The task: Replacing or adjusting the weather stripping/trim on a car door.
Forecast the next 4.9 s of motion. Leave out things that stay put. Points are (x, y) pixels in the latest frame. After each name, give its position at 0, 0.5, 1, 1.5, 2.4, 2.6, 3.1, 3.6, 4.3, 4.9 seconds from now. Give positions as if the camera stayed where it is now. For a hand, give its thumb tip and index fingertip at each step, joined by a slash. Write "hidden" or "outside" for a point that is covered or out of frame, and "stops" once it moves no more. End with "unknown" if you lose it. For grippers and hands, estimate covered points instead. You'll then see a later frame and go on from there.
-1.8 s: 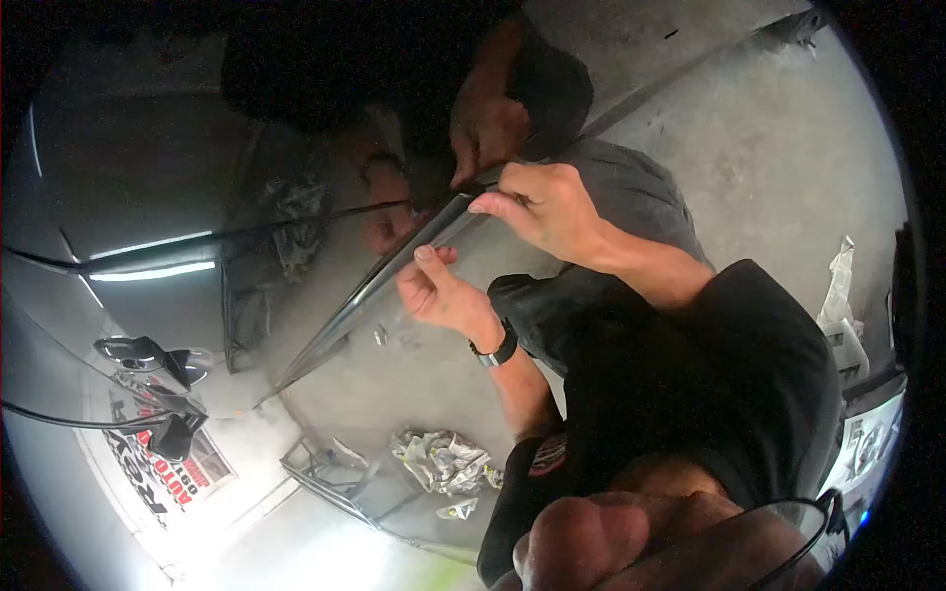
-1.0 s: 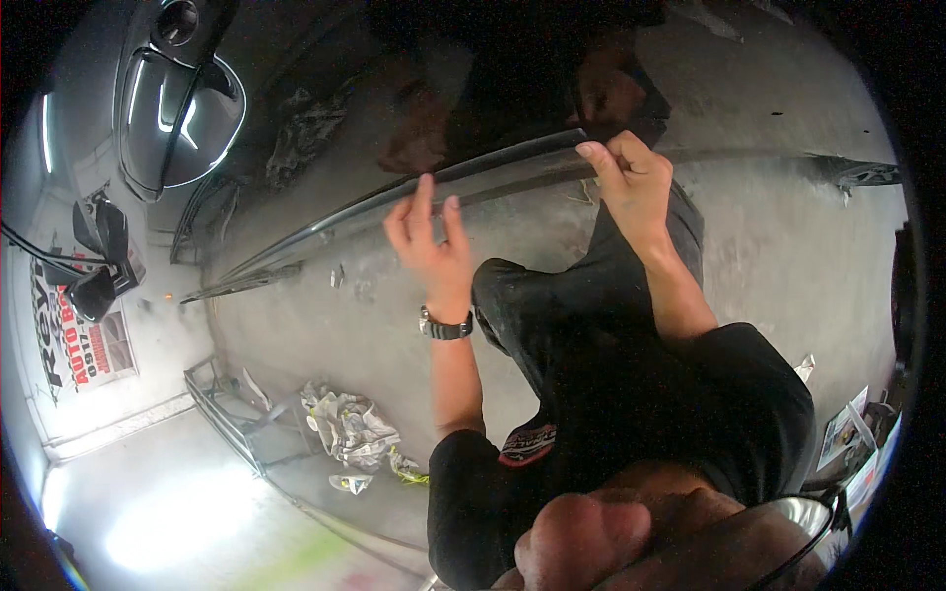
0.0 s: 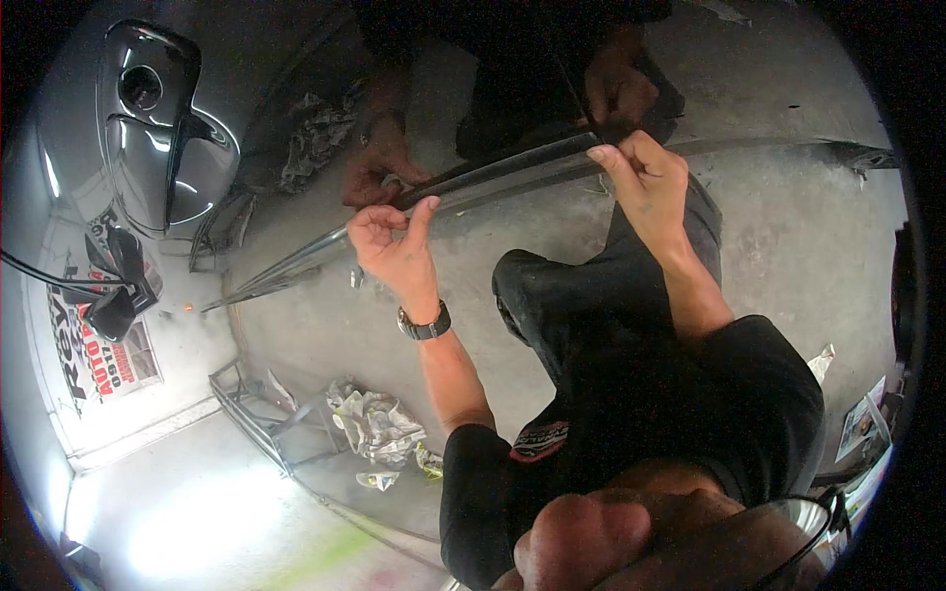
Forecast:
long black door trim strip: (411, 197) (403, 198) (416, 196) (403, 202) (387, 217) (397, 218) (401, 218) stops
left hand: (430, 199)/(392, 210) (359, 243)/(341, 246) (328, 226)/(316, 243) (552, 249)/(538, 236) (562, 376)/(514, 368) (598, 418)/(547, 401) (650, 481)/(605, 461) (660, 476)/(613, 459) (666, 470)/(615, 455) (669, 474)/(614, 457)
right hand: (592, 148)/(621, 170) (593, 144)/(622, 166) (596, 146)/(625, 168) (601, 136)/(631, 160) (624, 155)/(661, 175) (628, 152)/(666, 173) (630, 156)/(661, 173) (635, 159)/(664, 177) (635, 161)/(663, 189) (632, 164)/(658, 197)

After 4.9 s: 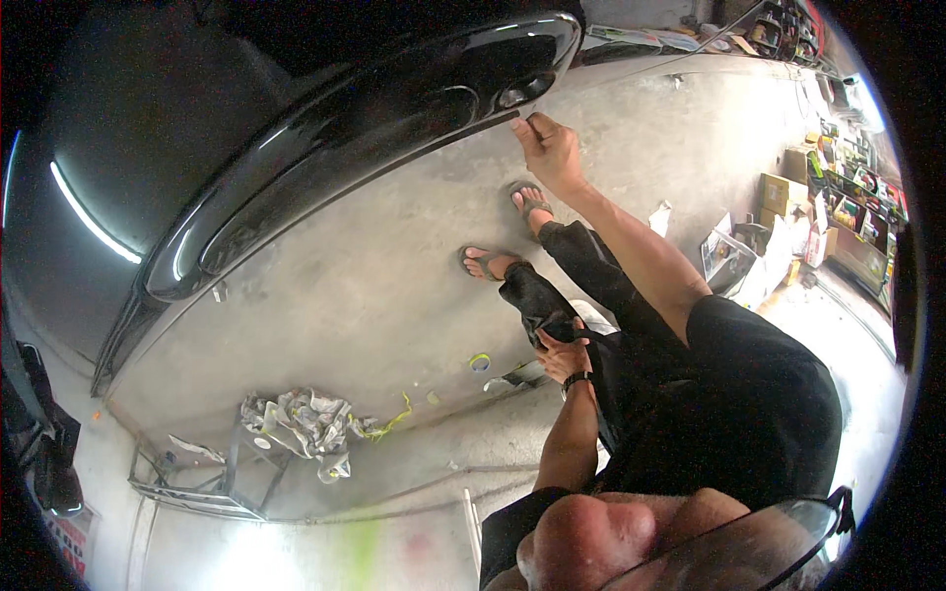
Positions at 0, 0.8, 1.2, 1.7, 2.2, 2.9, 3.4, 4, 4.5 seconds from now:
long black door trim strip: (318, 208) (270, 234) (277, 229) (314, 211) (316, 211) (322, 212) (334, 201) (327, 191) (327, 191)
right hand: (514, 121)/(532, 141) (519, 115)/(514, 116) (522, 117)/(521, 110) (511, 124)/(520, 118) (510, 120)/(519, 120) (510, 118)/(513, 111) (510, 122)/(514, 119) (450, 165)/(453, 174) (414, 162)/(416, 175)

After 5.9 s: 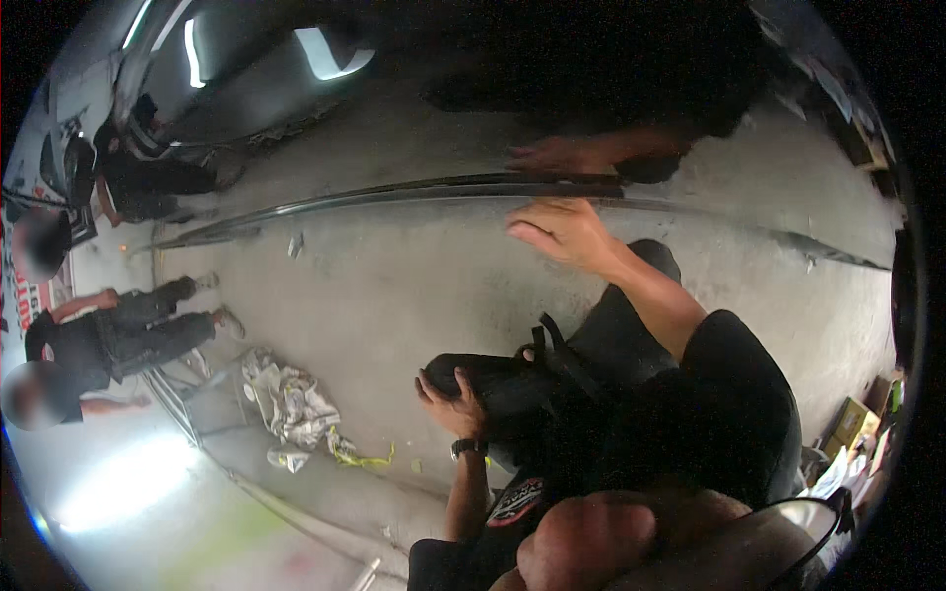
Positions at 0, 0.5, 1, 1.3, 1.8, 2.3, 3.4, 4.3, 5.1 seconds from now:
long black door trim strip: (406, 194) (406, 194) (406, 194) (406, 194) (409, 175) (440, 184) (438, 185) (424, 181) (436, 171)
left hand: (459, 370)/(423, 371) (471, 283)/(438, 278) (465, 284)/(434, 281) (455, 258)/(428, 254) (230, 238)/(199, 230) (448, 181)/(392, 150) (567, 192)/(545, 182) (591, 228)/(553, 198) (575, 218)/(535, 188)
right hand: (514, 234)/(515, 221) (494, 227)/(518, 219) (506, 262)/(514, 247) (509, 249)/(510, 244) (504, 234)/(508, 223) (513, 228)/(522, 219) (524, 225)/(523, 218) (554, 234)/(520, 180) (523, 221)/(510, 192)

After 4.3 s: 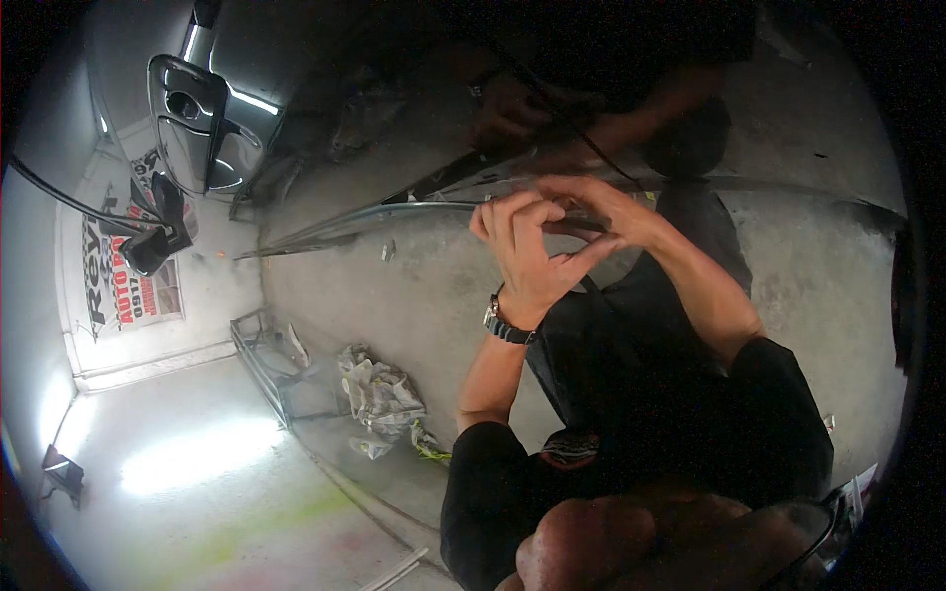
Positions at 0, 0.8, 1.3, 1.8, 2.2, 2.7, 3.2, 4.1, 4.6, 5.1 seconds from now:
long black door trim strip: (429, 207) (433, 196) (387, 211) (389, 211) (384, 213) (387, 216) (379, 212) (382, 208) stops
left hand: (612, 239)/(554, 212) (571, 235)/(523, 205) (385, 199)/(404, 192) (404, 196)/(408, 195) (410, 199)/(409, 199) (408, 198)/(412, 194) (404, 196)/(415, 197) (417, 192)/(422, 191) (415, 192)/(422, 198) (409, 197)/(429, 197)
right hand: (571, 249)/(531, 191) (538, 236)/(522, 206) (600, 190)/(549, 188) (581, 236)/(564, 210) (582, 271)/(562, 231) (559, 231)/(556, 181) (532, 206)/(559, 189) (550, 216)/(563, 191) (554, 216)/(567, 193) (533, 219)/(552, 200)

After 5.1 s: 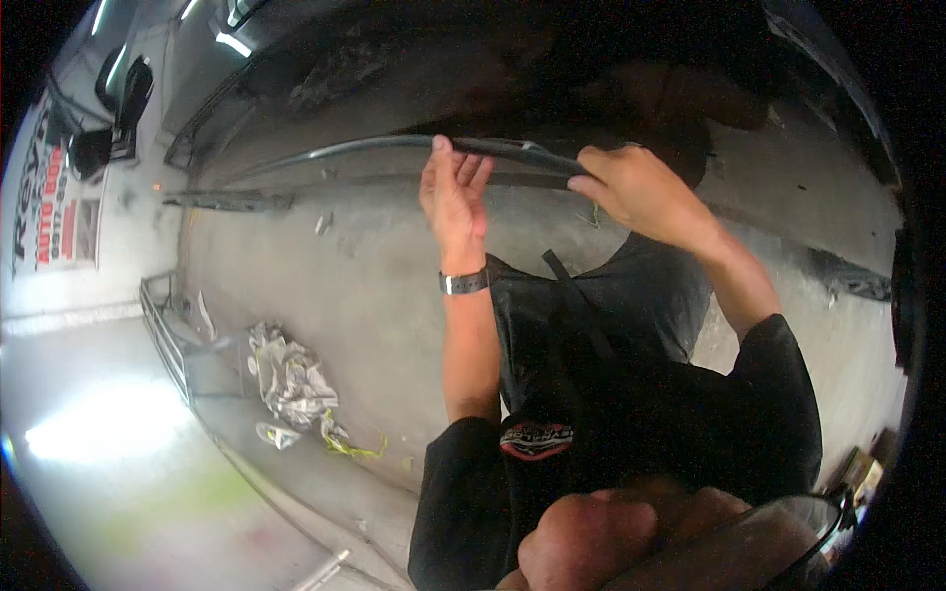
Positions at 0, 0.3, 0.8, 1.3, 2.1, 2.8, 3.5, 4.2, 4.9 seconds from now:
long black door trim strip: (417, 140) (429, 145) (418, 140) (397, 139) (393, 154) (473, 143) (459, 142) (460, 173) (445, 181)
left hand: (437, 142)/(450, 151) (463, 152)/(479, 151) (500, 541)/(526, 478) (287, 380)/(242, 330) (301, 182)/(277, 173) (287, 175)/(266, 174) (515, 306)/(471, 285) (557, 197)/(531, 185) (544, 202)/(539, 192)
right hand: (575, 188)/(592, 177) (581, 187)/(597, 173) (608, 175)/(611, 150) (684, 177)/(681, 169) (709, 253)/(716, 266) (692, 242)/(705, 243) (634, 174)/(648, 156) (627, 259)/(631, 245) (523, 166)/(493, 165)

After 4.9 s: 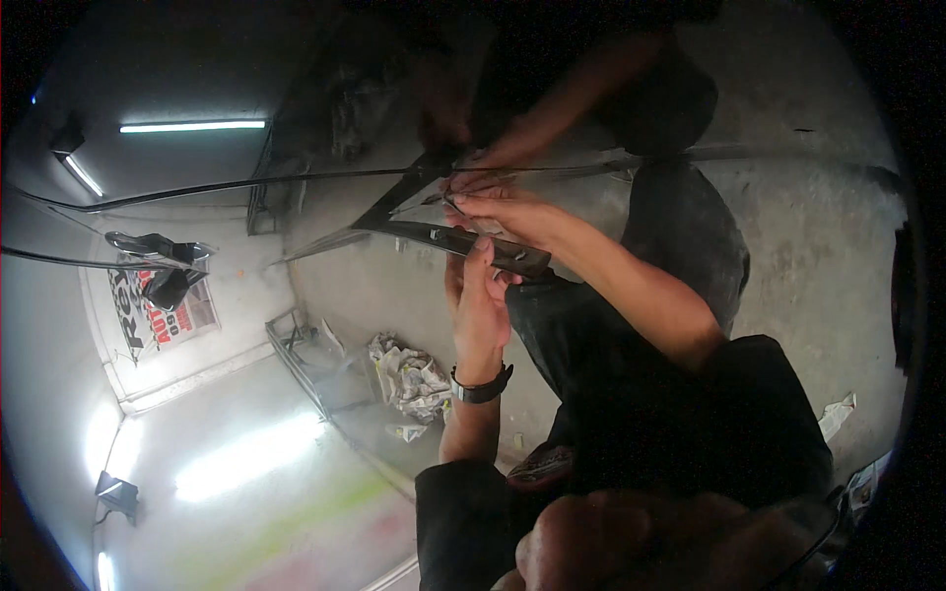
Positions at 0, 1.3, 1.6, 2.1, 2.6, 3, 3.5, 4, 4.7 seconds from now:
long black door trim strip: (414, 232) (433, 194) (402, 174) (402, 174) (402, 174) (402, 174) (402, 174) (402, 174) (454, 174)
thin adhesive tape backing strip: (439, 198) (491, 245) (460, 218) (526, 235) (419, 212) (416, 228) (423, 240) (527, 217) (586, 199)
left hand: (473, 244)/(480, 225) (438, 216)/(443, 209) (452, 213)/(456, 205) (584, 230)/(590, 222) (425, 204)/(431, 192) (405, 211)/(416, 201) (394, 213)/(414, 202) (500, 200)/(516, 180) (471, 199)/(464, 184)
right hand: (459, 202)/(445, 203) (528, 257)/(544, 265) (531, 216)/(542, 234) (438, 220)/(446, 206) (435, 209)/(441, 197) (423, 208)/(424, 203) (418, 211)/(420, 208) (573, 214)/(578, 209) (615, 193)/(621, 193)

